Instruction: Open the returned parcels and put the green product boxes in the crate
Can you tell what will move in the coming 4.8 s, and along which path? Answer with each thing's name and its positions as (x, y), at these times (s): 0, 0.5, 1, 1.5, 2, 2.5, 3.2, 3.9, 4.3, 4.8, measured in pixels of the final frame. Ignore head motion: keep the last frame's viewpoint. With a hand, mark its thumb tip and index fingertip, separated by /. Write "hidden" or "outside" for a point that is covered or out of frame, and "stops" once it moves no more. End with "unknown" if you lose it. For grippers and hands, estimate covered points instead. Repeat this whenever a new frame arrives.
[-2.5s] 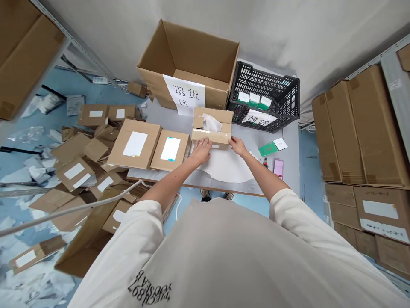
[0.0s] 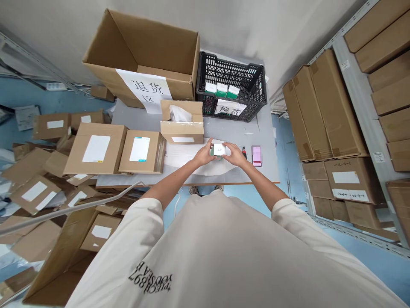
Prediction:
light green bottle: hidden hidden hidden (218, 151) (218, 150) (218, 150) (220, 148) (221, 132) (224, 137) (225, 136)
left hand: (217, 158)/(214, 137) (216, 156)/(214, 138) (218, 157)/(220, 143) (216, 158)/(217, 151) (214, 157)/(215, 154) (216, 158)/(216, 148) (214, 157)/(218, 136) (224, 143)/(218, 132) (225, 143)/(221, 136) (226, 145)/(222, 132)
right hand: (223, 156)/(221, 145) (226, 136)/(226, 135) (220, 150)/(219, 143) (227, 151)/(220, 148) (219, 150)/(218, 150) (219, 154)/(219, 152) (221, 152)/(222, 144) (229, 124)/(232, 117) (229, 135)/(223, 135) (226, 140)/(227, 135)

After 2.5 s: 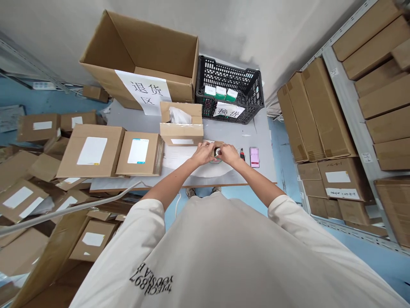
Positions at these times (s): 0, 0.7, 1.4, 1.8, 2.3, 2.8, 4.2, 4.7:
light green bottle: (218, 151) (220, 149) (222, 134) (224, 139) (225, 138) (225, 138) (223, 140) (222, 135)
left hand: (215, 160)/(215, 150) (214, 159)/(217, 138) (224, 145)/(218, 134) (225, 145)/(221, 138) (226, 146)/(222, 134) (227, 147)/(222, 134) (227, 145)/(222, 135) (224, 130)/(222, 135)
right hand: (218, 156)/(219, 153) (221, 153)/(222, 146) (230, 126)/(232, 120) (229, 137)/(223, 137) (226, 142)/(226, 137) (226, 141)/(227, 137) (231, 135)/(230, 135) (233, 131)/(232, 133)

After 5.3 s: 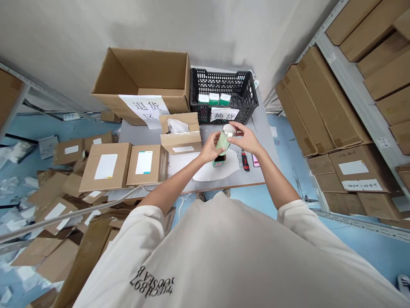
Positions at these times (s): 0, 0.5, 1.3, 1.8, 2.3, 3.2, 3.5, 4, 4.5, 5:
light green bottle: (224, 139) (227, 137) (222, 147) (225, 149) (222, 151) (219, 156) hidden hidden hidden hidden
left hand: (227, 150)/(223, 135) (215, 157)/(213, 148) (210, 160)/(207, 151) (210, 160)/(209, 152) (210, 161)/(209, 154) (213, 157)/(209, 150) (213, 158)/(213, 151) (217, 161)/(215, 155) (215, 162)/(217, 157) (207, 156)/(212, 153)
right hand: (226, 140)/(227, 123) (231, 136)/(235, 123) (225, 146)/(228, 133) (226, 153)/(225, 139) (222, 156)/(221, 142) (226, 153)/(227, 147) (226, 155)/(224, 150) (223, 160)/(223, 156) (222, 164)/(223, 158) (222, 165)/(221, 160)

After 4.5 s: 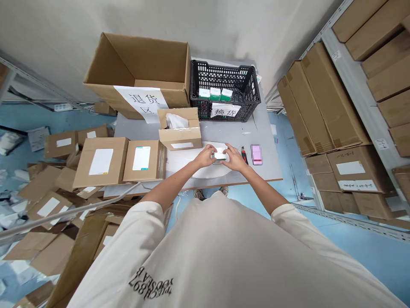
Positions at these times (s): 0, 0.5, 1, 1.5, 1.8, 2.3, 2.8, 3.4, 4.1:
open cardboard parcel with white padding: (179, 128) (179, 128) (179, 128) (179, 128) (179, 128) (179, 128) (179, 128) (183, 129) (188, 127)
green and white product box: (220, 155) (217, 157) (234, 126) (250, 79) (240, 90) (235, 96) stops
left hand: (215, 160)/(217, 154) (207, 153)/(212, 150) (207, 144)/(212, 142) (211, 135)/(216, 133) (211, 136)/(214, 134) (212, 135)/(216, 133) (209, 136)/(213, 134) (172, 139)/(172, 132) (171, 142)/(171, 130)
right hand: (221, 162)/(222, 156) (222, 163)/(220, 158) (239, 131)/(244, 122) (248, 85)/(254, 72) (238, 96)/(240, 86) (236, 103)/(234, 99) (234, 103)/(231, 99) (201, 133)/(201, 131) (206, 137)/(205, 133)

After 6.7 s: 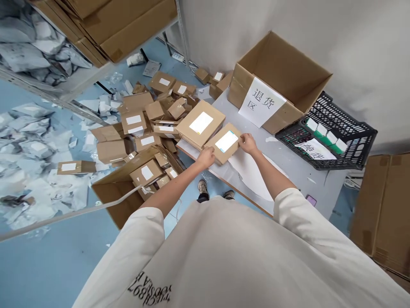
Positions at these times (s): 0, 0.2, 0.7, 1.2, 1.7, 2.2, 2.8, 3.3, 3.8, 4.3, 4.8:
small sealed cardboard parcel with white label: (224, 143) (229, 147) (256, 161) (262, 168) (269, 166) (265, 170) (269, 169) (263, 174) (264, 175) (275, 171) (275, 171)
left hand: (212, 155)/(215, 151) (218, 158)/(220, 153) (244, 163)/(246, 158) (255, 159)/(253, 146) (261, 153)/(257, 146) (254, 162)/(253, 150) (259, 160)/(261, 153) (250, 171)/(251, 162) (263, 163)/(258, 150) (261, 165)/(262, 158) (260, 168)/(262, 168)
right hand: (239, 143)/(239, 138) (245, 150)/(245, 145) (270, 171)/(272, 168) (279, 176)/(283, 171) (288, 174)/(289, 173) (280, 179)/(283, 177) (283, 179)/(292, 172) (274, 187)/(277, 182) (283, 178)/(285, 174) (290, 182)/(289, 181) (287, 182)/(285, 181)

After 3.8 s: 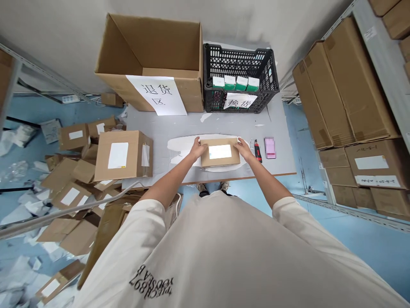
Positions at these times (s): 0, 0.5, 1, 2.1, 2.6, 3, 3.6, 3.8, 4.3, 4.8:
small sealed cardboard parcel with white label: (220, 152) (225, 143) (224, 143) (219, 140) (220, 142) (206, 141) (210, 144) (215, 143) stops
left hand: (208, 145)/(200, 136) (209, 148)/(207, 140) (209, 151)/(212, 149) (205, 145)/(209, 139) (213, 145)/(217, 144) (194, 144)/(193, 137) (193, 153)/(195, 147) (198, 153)/(201, 149) (201, 157)/(205, 156) (200, 158)/(204, 155)
right hand: (234, 144)/(237, 137) (241, 142)/(243, 141) (239, 144)/(240, 144) (226, 144)/(231, 135) (240, 137)/(234, 138) (215, 142)/(216, 144) (224, 147)/(226, 146) (233, 148)/(233, 147) (256, 156)/(257, 153) (260, 153)/(262, 150)

